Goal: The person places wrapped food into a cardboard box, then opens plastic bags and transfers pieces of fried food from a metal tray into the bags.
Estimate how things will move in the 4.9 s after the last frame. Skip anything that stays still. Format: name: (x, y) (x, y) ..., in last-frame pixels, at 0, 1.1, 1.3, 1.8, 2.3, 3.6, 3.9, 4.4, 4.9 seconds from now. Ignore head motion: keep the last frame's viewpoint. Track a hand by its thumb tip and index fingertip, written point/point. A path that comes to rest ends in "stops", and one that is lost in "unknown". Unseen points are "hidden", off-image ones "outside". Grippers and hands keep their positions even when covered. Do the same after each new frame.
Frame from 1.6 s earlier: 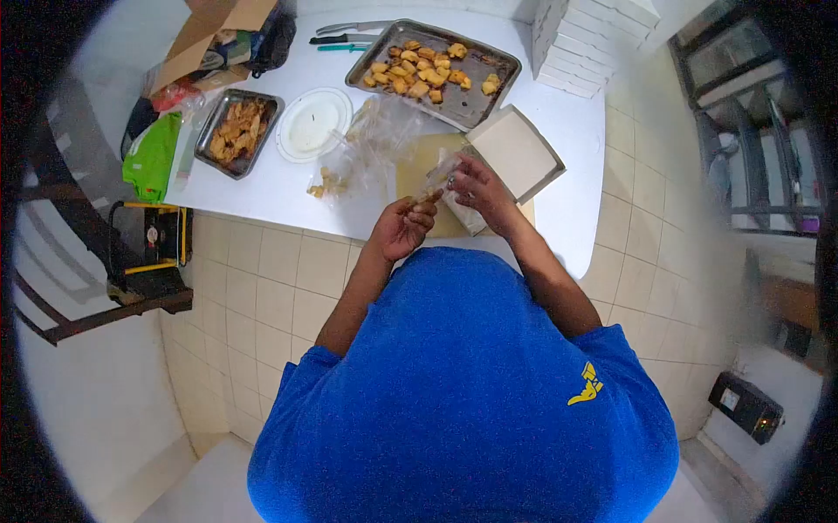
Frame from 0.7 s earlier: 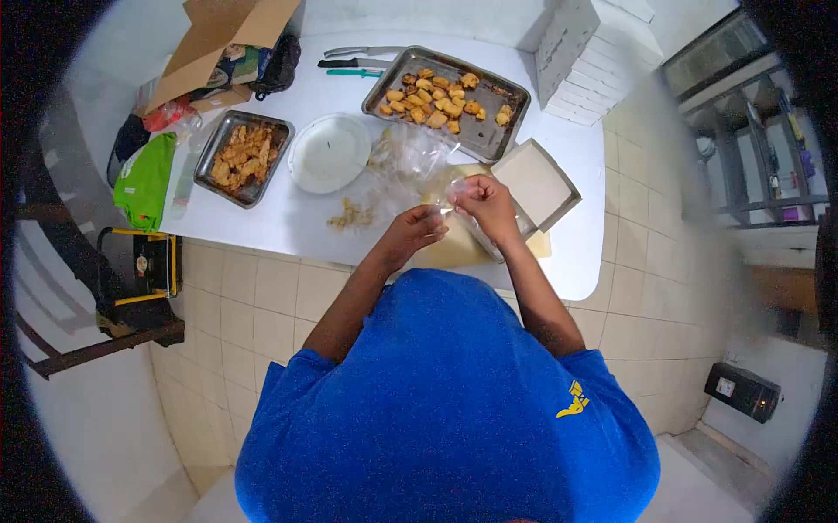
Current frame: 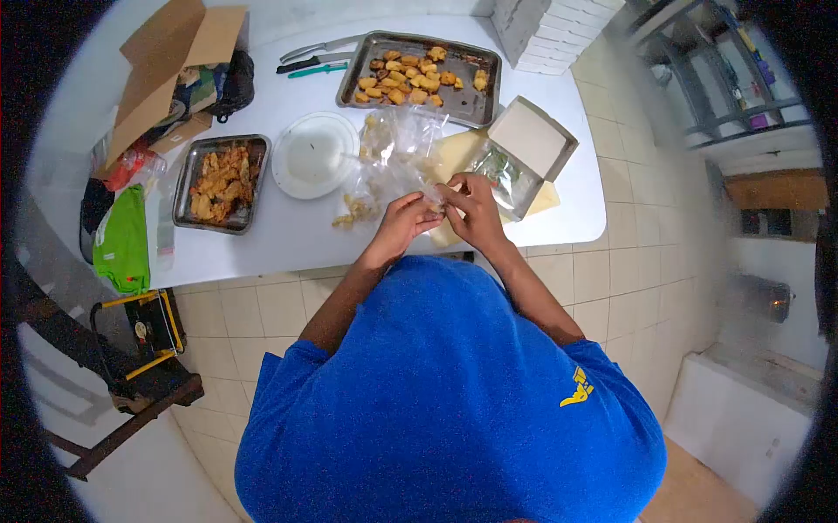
small clear packet of wrapped food: (439, 204) (481, 182) (479, 180) (480, 181) (491, 186) (484, 186) (484, 186) hidden hidden
left hand: (425, 199)/(434, 197) (476, 180)/(472, 168) (477, 180)/(475, 170) (467, 173)/(465, 175) (482, 182)/(477, 175) (377, 254)/(373, 248) (338, 244)/(333, 242) (195, 260)/(186, 265) (171, 264)/(174, 267)
right hand: (452, 208)/(439, 188) (487, 186)/(489, 184) (484, 184)/(490, 188) (496, 187)/(488, 177) (507, 187)/(503, 182) (567, 133)/(574, 110) (488, 131)/(485, 115) (357, 229)/(350, 221) (401, 251)/(396, 246)

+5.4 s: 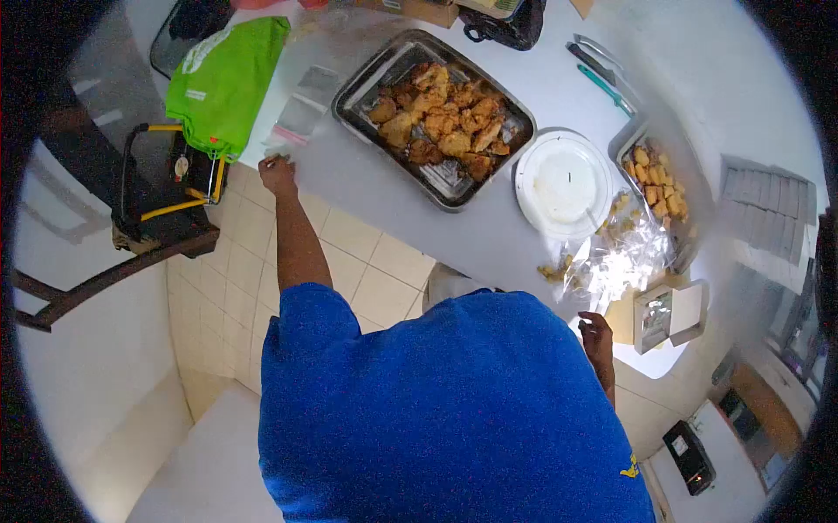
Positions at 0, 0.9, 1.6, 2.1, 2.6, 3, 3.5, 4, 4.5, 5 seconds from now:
clear plastic zip bag: (297, 120) (297, 120) (297, 120) (297, 120) (297, 120) (294, 120) (295, 123) (295, 123) (289, 136) (301, 197)
left hand: (280, 155)/(274, 155) (283, 145)/(277, 146) (286, 140)/(282, 149) (290, 138)/(284, 148) (286, 139)/(275, 146) (268, 130)/(276, 134) (279, 136)/(283, 131) (292, 131)/(293, 139) (269, 150)/(270, 148) (280, 195)/(279, 196)
right hand: (582, 325)/(582, 316) (573, 322)/(574, 312) (580, 326)/(581, 317) (577, 325)/(576, 317) (574, 324)/(574, 317) (572, 324)/(572, 317) (572, 326)/(573, 321) (569, 326)/(570, 320) (587, 329)/(587, 322) (607, 313)/(608, 304)

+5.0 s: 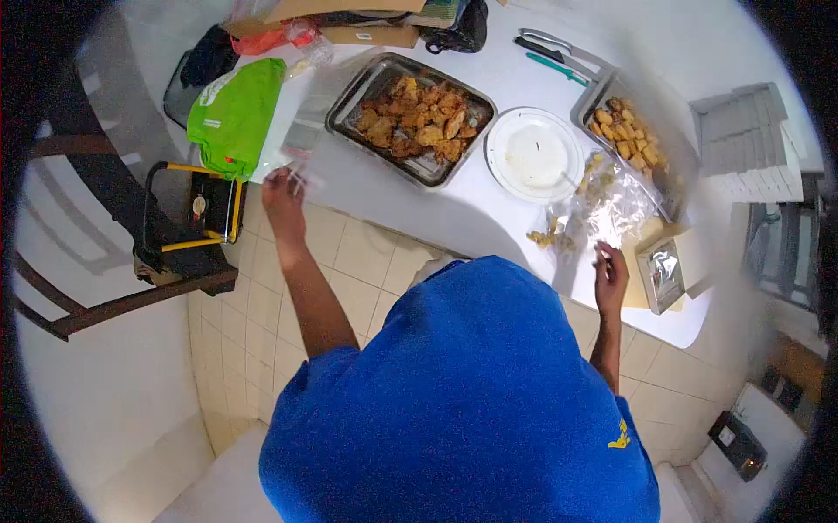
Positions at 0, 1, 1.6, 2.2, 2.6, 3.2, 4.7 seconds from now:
clear plastic zip bag: (296, 170) (514, 353) (468, 335) (400, 298) (422, 296) (439, 239) (291, 199)
left hand: (280, 173)/(280, 175) (527, 366)/(519, 358) (472, 353)/(449, 320) (390, 325)/(351, 287) (362, 276)/(353, 248) (384, 241)/(371, 226) (289, 195)/(267, 181)
right hand: (600, 255)/(599, 245) (532, 377)/(524, 358) (485, 356)/(478, 337) (426, 313)/(404, 304) (428, 302)/(413, 290) (439, 237)/(427, 229) (383, 86)/(381, 80)

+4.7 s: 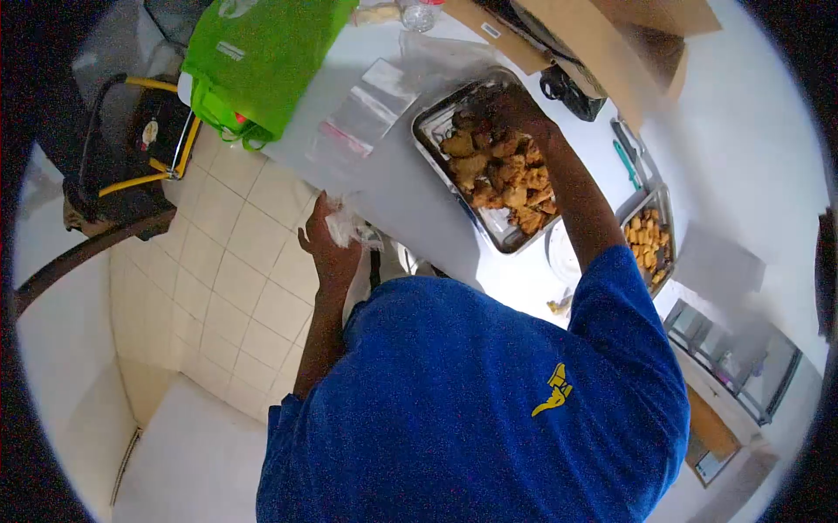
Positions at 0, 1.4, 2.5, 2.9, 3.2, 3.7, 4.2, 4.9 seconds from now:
clear plastic zip bag: (351, 226) (397, 234) (398, 238) (393, 247) (388, 255) (416, 240) (497, 266) (534, 342)
long piece of fried chicken: (484, 115) (681, 336) (669, 316) (532, 191) (515, 174) hidden hidden hidden
left hand: (354, 223)/(324, 195) (399, 237)/(381, 201) (402, 242)/(380, 207) (396, 250)/(374, 216) (393, 260)/(372, 226) (417, 249)/(414, 208) (496, 272)/(522, 241) (539, 343)/(550, 322)
right hand: (490, 111)/(488, 99) (681, 341)/(699, 315) (659, 333)/(695, 262) (524, 194)/(534, 172) (526, 158)/(533, 143) (532, 235)/(527, 222) (538, 337)/(537, 326) (600, 356)/(609, 352)

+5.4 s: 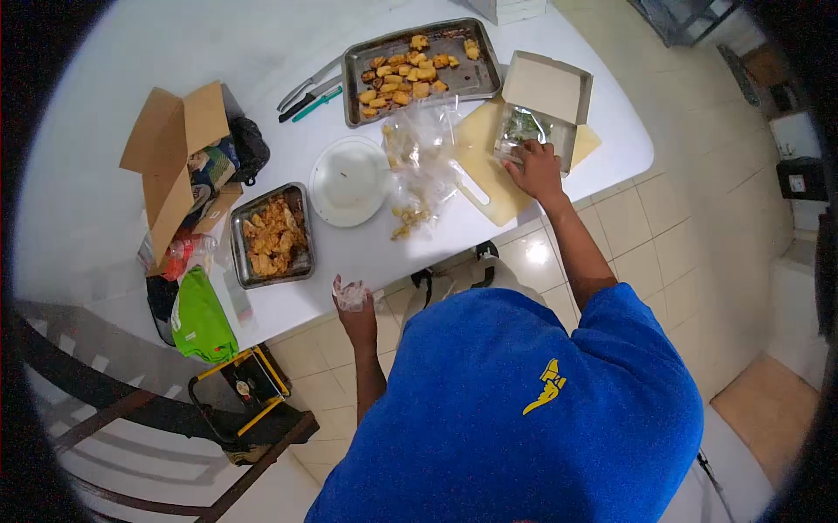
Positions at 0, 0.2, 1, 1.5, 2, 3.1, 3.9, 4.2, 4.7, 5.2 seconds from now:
clear plastic zip bag: (351, 294) (351, 296) (359, 315) (306, 301) (272, 306) (259, 274) (256, 274) (243, 284) (252, 309) (241, 305)
left hand: (368, 291)/(339, 275) (364, 292)/(335, 277) (375, 312)/(351, 311) (313, 303)/(311, 297) (268, 308)/(267, 302) (255, 289)/(255, 283) (255, 300)/(259, 295) (247, 299)/(249, 284) (246, 325)/(246, 309) (235, 327)/(238, 309)
right hand: (506, 166)/(517, 153) (502, 166)/(513, 155) (453, 221)/(442, 196) (405, 251)/(394, 232) (309, 266)/(302, 256) (264, 263)/(259, 243) (254, 264)/(261, 265) (236, 271)/(240, 271) (225, 245)/(226, 243) (238, 232)/(235, 229)

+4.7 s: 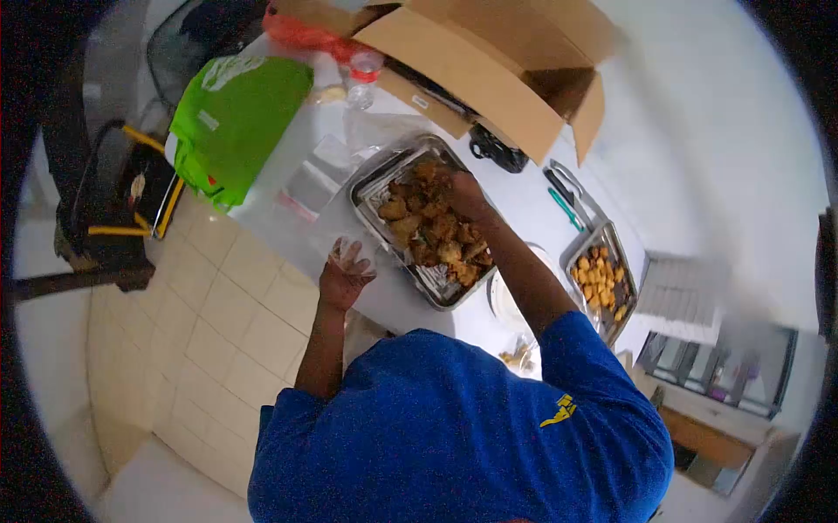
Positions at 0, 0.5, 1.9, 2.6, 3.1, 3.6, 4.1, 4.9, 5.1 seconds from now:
clear plastic zip bag: (356, 255) (354, 237) (409, 256) (526, 350) (561, 383) (602, 405) (614, 422) (616, 453) (613, 436)
golden piece of fried chicken: (446, 184) (439, 171) (424, 277) (522, 354) (558, 384) (601, 409) (604, 428) (607, 460) (604, 442)
left hand: (325, 256)/(341, 237) (315, 242)/(334, 223) (371, 263)/(410, 232) (508, 298)/(511, 286) (562, 357)/(571, 351) (567, 387)/(575, 368) (571, 404)/(575, 396) (631, 447)/(629, 439) (647, 444)/(646, 437)
right hand: (434, 177)/(430, 170) (432, 171)/(431, 159) (456, 277)/(427, 235) (555, 403)/(605, 332) (573, 394)/(584, 388) (636, 436)/(639, 432) (646, 446)/(650, 439) (609, 415)/(627, 387) (585, 447)/(583, 407)

